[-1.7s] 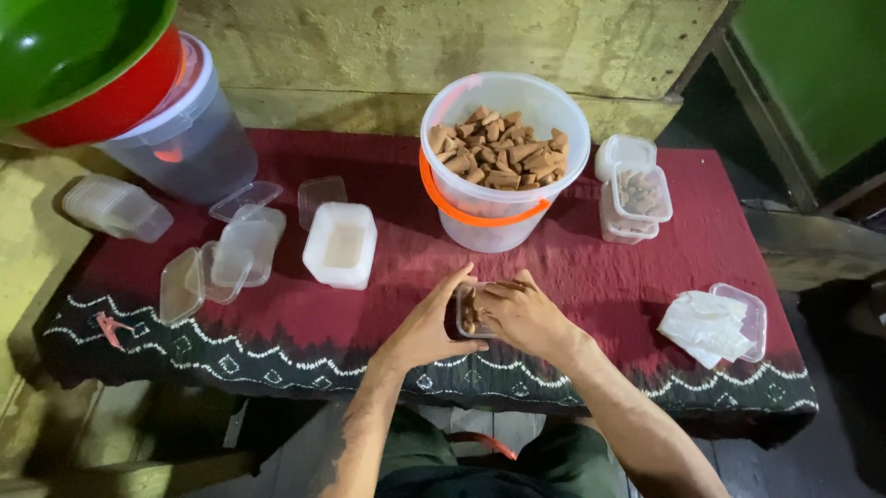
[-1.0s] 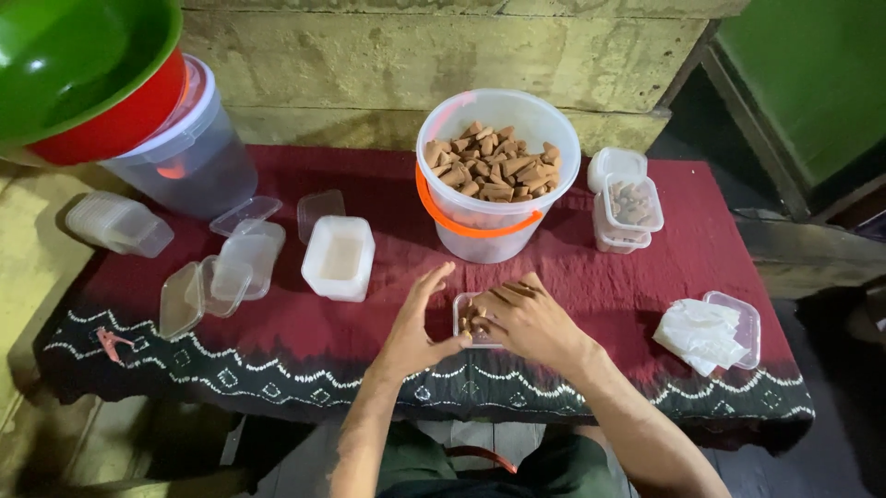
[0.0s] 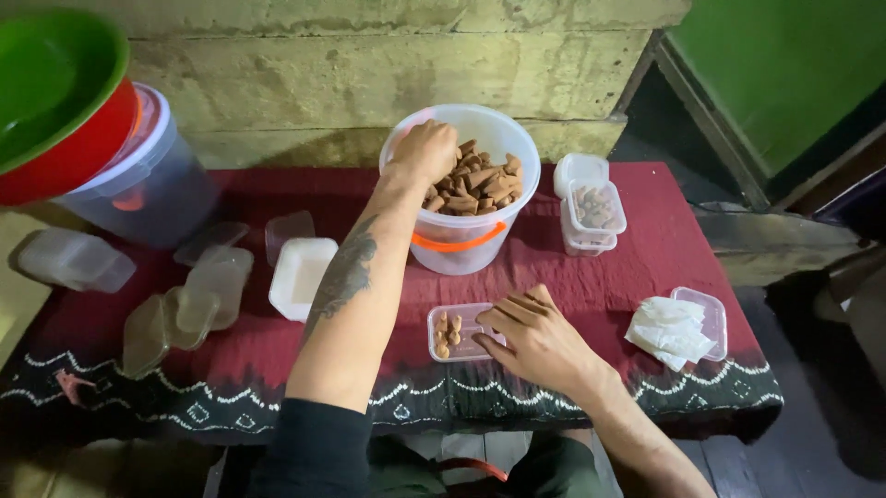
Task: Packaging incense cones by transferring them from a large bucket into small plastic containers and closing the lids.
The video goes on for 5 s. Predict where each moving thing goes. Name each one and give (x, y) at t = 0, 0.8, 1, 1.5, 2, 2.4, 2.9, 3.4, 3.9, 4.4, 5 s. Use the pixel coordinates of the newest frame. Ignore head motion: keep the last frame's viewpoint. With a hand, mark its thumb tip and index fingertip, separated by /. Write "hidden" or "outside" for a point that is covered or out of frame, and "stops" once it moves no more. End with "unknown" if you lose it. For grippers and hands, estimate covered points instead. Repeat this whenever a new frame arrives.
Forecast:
small bunch of brown incense cones: hidden (473, 160) (469, 165) (461, 180) (457, 188) (469, 225) (480, 226) (490, 221) (494, 234) (499, 214) (485, 241)
left hand: (448, 155)/(443, 158) (471, 166)/(472, 142) (468, 169)/(470, 145) (455, 170)/(477, 157) (455, 197)/(451, 167) (471, 238)/(467, 216) (482, 235)/(479, 201) (487, 233)/(491, 198) (500, 244)/(494, 210) (488, 219)/(486, 196) (480, 233)/(479, 223)
right hand: (478, 336)/(483, 330) (486, 177)/(506, 141) (482, 175)/(496, 155) (470, 185)/(467, 168) (467, 194)/(468, 182) (480, 225)/(485, 220) (480, 226)/(483, 215) (497, 225)/(500, 212) (518, 231)/(507, 231) (518, 212)/(514, 198) (500, 217)/(501, 228)

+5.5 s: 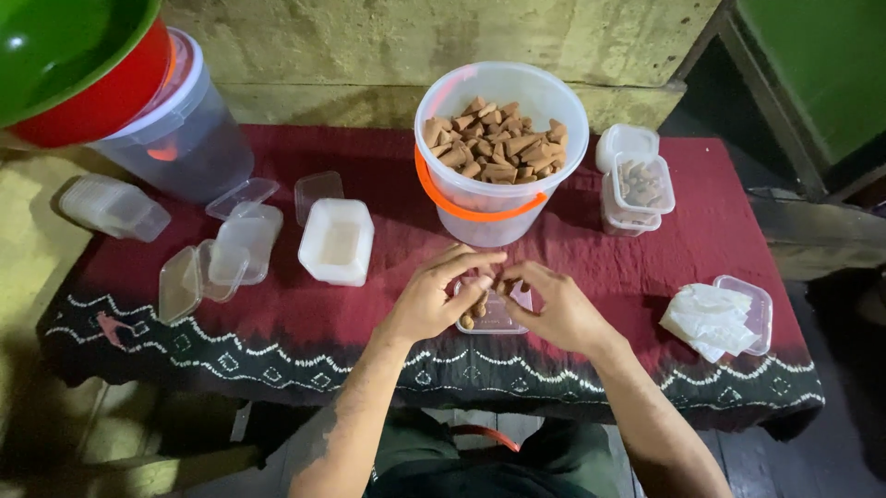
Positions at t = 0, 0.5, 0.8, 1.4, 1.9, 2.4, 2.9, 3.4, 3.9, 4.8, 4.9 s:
small bunch of brown incense cones: (490, 286) (483, 307) (479, 314) stops
brown incense cone: hidden hidden hidden hidden hidden hidden hidden (519, 129) (524, 217) (526, 242) (530, 244)
left hand: (486, 280)/(502, 264) (477, 339)/(480, 280) (472, 341)/(478, 278) (472, 332)/(472, 270) (470, 133)/(494, 101) (460, 114)/(464, 123) (481, 93)/(474, 102) (516, 135)/(517, 110) (506, 224)/(507, 211) (500, 243)/(500, 231) (508, 247)/(508, 239)
right hand: (509, 306)/(499, 282) (498, 326)/(499, 324) (486, 329)/(483, 324) (490, 330)/(491, 317) (518, 124)/(523, 119) (514, 109)/(517, 111) (507, 111)/(518, 104) (529, 142)/(532, 124) (537, 227)/(541, 207) (540, 253)/(553, 227) (535, 254)/(548, 228)

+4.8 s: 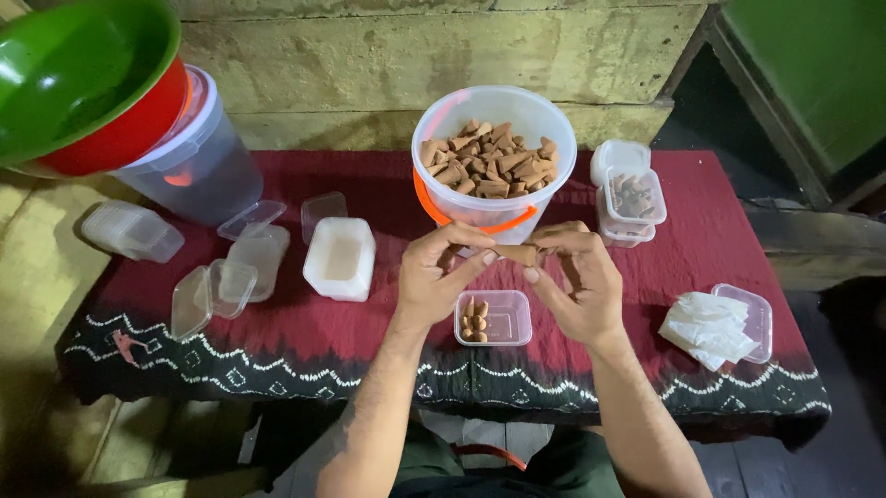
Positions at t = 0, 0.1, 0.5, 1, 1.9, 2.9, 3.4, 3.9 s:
left hand: (492, 256)/(491, 245) (500, 261)/(499, 253) (492, 261)/(501, 262) (500, 276)/(496, 251) (495, 267)/(494, 250) (494, 272)/(492, 252) (532, 283)/(531, 265) (504, 280)/(505, 259)
right hand: (530, 265)/(541, 240) (524, 266)/(535, 241) (509, 272)/(510, 247) (528, 268)/(529, 261) (527, 266)/(531, 264) (529, 269)/(532, 267) (527, 260)/(525, 252) (536, 269)/(541, 259)

